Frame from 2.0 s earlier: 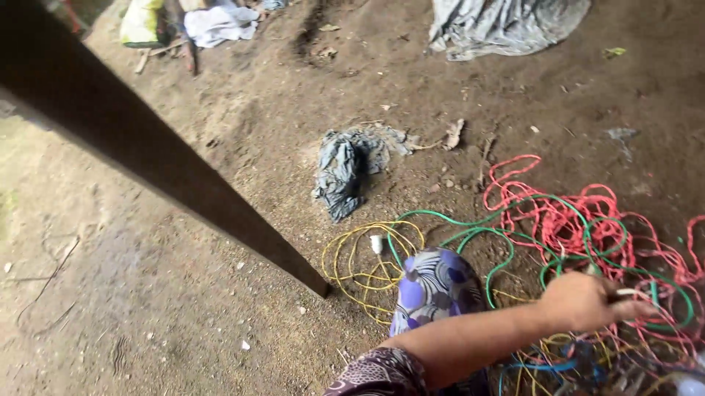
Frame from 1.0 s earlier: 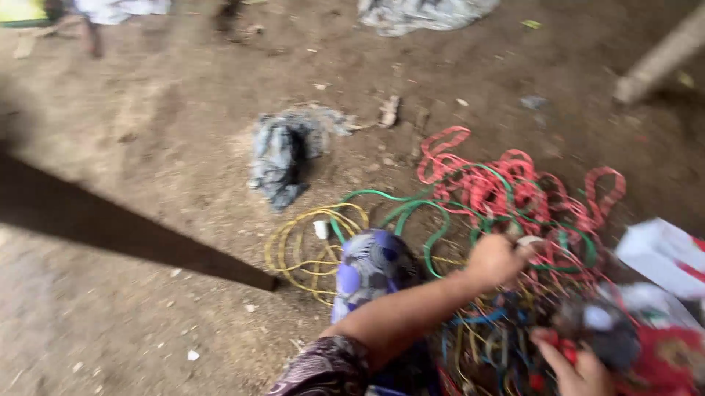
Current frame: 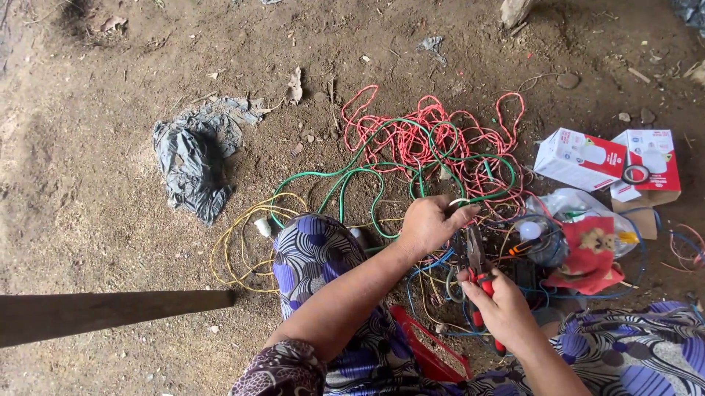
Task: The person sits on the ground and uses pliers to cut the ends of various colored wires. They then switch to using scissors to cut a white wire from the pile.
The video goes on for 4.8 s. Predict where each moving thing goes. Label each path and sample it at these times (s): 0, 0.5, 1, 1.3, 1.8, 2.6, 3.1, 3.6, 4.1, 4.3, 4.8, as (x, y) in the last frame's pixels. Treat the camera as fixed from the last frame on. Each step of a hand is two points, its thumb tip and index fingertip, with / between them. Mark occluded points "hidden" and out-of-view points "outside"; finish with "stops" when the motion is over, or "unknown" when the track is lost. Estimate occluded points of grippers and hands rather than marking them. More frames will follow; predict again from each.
red and black handled pliers: (479, 273) (479, 273) (479, 274) (477, 279) (467, 280) (475, 280) (463, 270) (481, 262) (486, 267) stops
green cable with white wire end: (459, 201) (459, 201) (459, 204) (459, 208) (457, 200) (423, 166) (441, 195) (461, 212) (464, 216) stops
left hand: (476, 209)/(447, 224) (475, 209)/(448, 223) (474, 212)/(451, 218) (473, 218)/(448, 223) (465, 200)/(445, 211) (434, 169)/(432, 176) (458, 197)/(457, 205) (476, 223)/(468, 238) (483, 232)/(471, 239) stops
right hand: (467, 283)/(460, 277) (466, 284)/(462, 279) (465, 281)/(476, 291) (465, 283)/(470, 286) (456, 288)/(454, 273) (463, 290)/(468, 290) (448, 275)/(453, 272) (459, 260)/(459, 259) (465, 267)/(465, 273) (467, 267)/(471, 277) (466, 265)/(466, 273)

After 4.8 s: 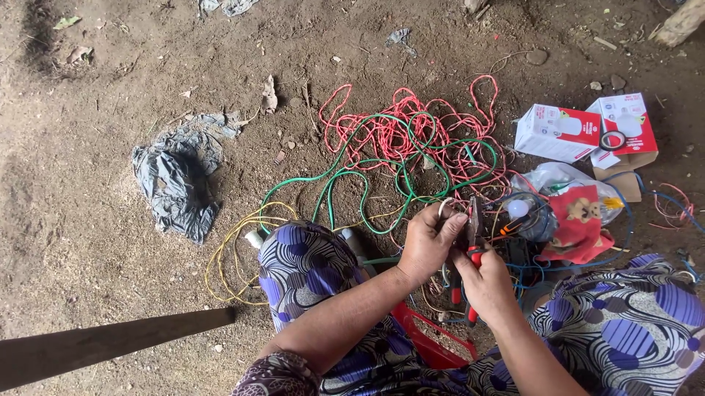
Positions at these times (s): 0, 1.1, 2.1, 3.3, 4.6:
red and black handled pliers: (474, 249) (472, 251) (472, 252) (471, 252) (450, 264)
green cable with white wire end: (444, 204) (444, 202) (444, 201) (444, 203) (433, 183)
left hand: (464, 216)/(456, 226) (462, 212)/(455, 223) (468, 217)/(457, 225) (464, 216)/(456, 226) (429, 186)/(424, 183)
right hand: (454, 251)/(456, 259) (448, 252)/(452, 259) (456, 253)/(462, 256) (453, 254)/(456, 255) (434, 267)/(431, 294)

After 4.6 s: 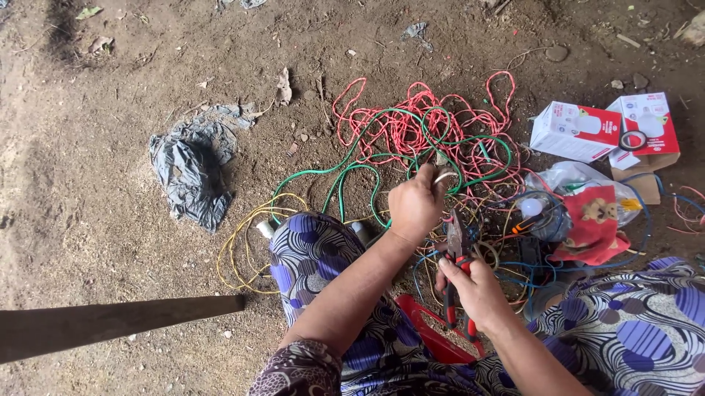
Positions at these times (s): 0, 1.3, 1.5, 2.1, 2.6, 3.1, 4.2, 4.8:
red and black handled pliers: (458, 257) (479, 248) (480, 247) (473, 246) (451, 259) (450, 258) (489, 266) (483, 257)
green cable with white wire end: (444, 176) (457, 198) (459, 199) (452, 192) (443, 173) (452, 170) (451, 178) (457, 190)
left hand: (440, 179)/(436, 176) (473, 208)/(472, 210) (473, 209)/(469, 215) (465, 194)/(461, 209) (448, 174)/(436, 185) (453, 170)/(437, 181) (471, 190)/(456, 204) (481, 200)/(469, 213)
right hand: (442, 260)/(438, 286) (459, 246)/(467, 262) (460, 243)/(467, 258) (456, 243)/(460, 254) (438, 260)/(433, 277) (437, 259)/(432, 272) (472, 271)/(473, 247) (470, 259)/(483, 235)

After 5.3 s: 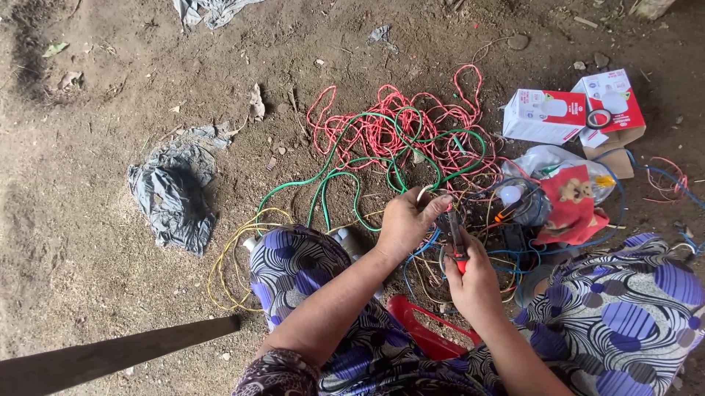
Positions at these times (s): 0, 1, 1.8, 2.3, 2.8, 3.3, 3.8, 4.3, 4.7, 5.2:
red and black handled pliers: (458, 252) (437, 269) (471, 250) (459, 255) (466, 257) (481, 250) (472, 252) (469, 250) (465, 251) (463, 252)
green cable with white wire end: (424, 190) (419, 182) (406, 173) (435, 194) (440, 198) (430, 194) stops
left hand: (449, 199)/(431, 213) (431, 183)/(421, 192) (422, 173)/(417, 196) (451, 202)/(443, 211) (462, 212)/(454, 221) (450, 202)/(452, 218) (452, 204)/(454, 220) (453, 205)/(452, 222) stops
right hand: (448, 258)/(456, 233) (426, 274)/(424, 285) (456, 259)/(455, 235) (444, 260)/(444, 246) (448, 257)/(444, 255) (464, 250)/(471, 233) (457, 253)/(472, 227) (456, 253)/(471, 225) (450, 252)/(462, 230) (448, 256)/(458, 238)

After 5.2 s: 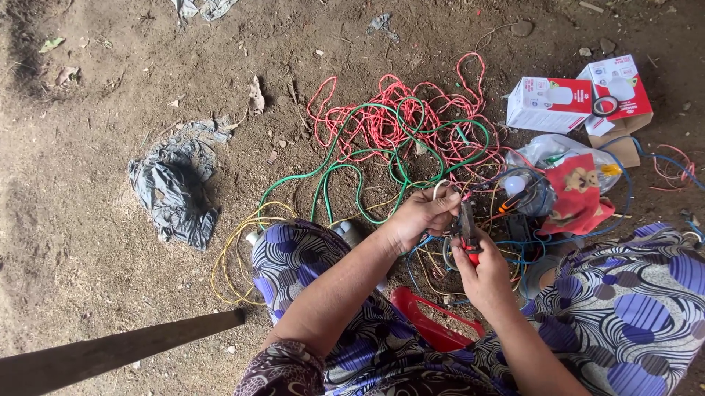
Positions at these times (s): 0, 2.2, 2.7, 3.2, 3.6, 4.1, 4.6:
green cable with white wire end: (439, 186) (450, 194) (451, 199) (452, 196) (449, 193) (442, 202) (440, 204)
right hand: (453, 248)/(463, 230) (457, 243)/(461, 226) (460, 244)/(462, 227) (456, 243)/(460, 231) (445, 247)/(449, 245) (449, 244)/(452, 232) (448, 244)/(449, 231)

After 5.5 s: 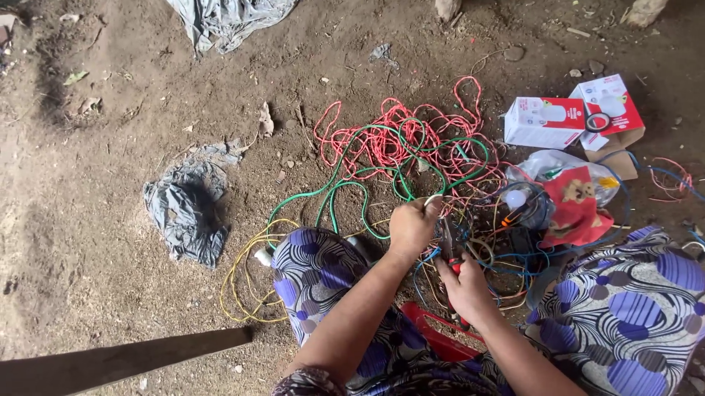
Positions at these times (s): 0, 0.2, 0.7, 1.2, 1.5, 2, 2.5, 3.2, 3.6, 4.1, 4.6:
red and black handled pliers: (451, 259) (448, 265) (441, 271) (441, 288) (468, 255) (483, 219) (473, 220) (465, 223) (464, 233) (456, 243) (464, 223)
green cable with white wire end: (432, 198) (433, 197) (428, 191) (381, 161) (395, 187) (406, 182) (416, 182) (415, 181) (417, 180) (416, 180) (422, 175)
left hand: (439, 202)/(436, 209) (432, 199)/(427, 213) (429, 194)/(424, 213) (384, 166)/(386, 188) (408, 184)/(399, 208) (430, 196)/(432, 193) (438, 191)/(439, 186) (435, 194)/(432, 192) (434, 193)/(430, 202) (432, 195)/(431, 200) (430, 189)/(433, 199)
right hand: (436, 262)/(442, 267) (433, 266)/(440, 277) (426, 273)/(440, 291) (430, 298)/(433, 305) (455, 263)/(463, 235) (480, 229)/(492, 199) (474, 231)/(481, 192) (455, 232)/(462, 211) (451, 243)/(452, 238) (444, 251)/(424, 238) (453, 229)/(463, 216)

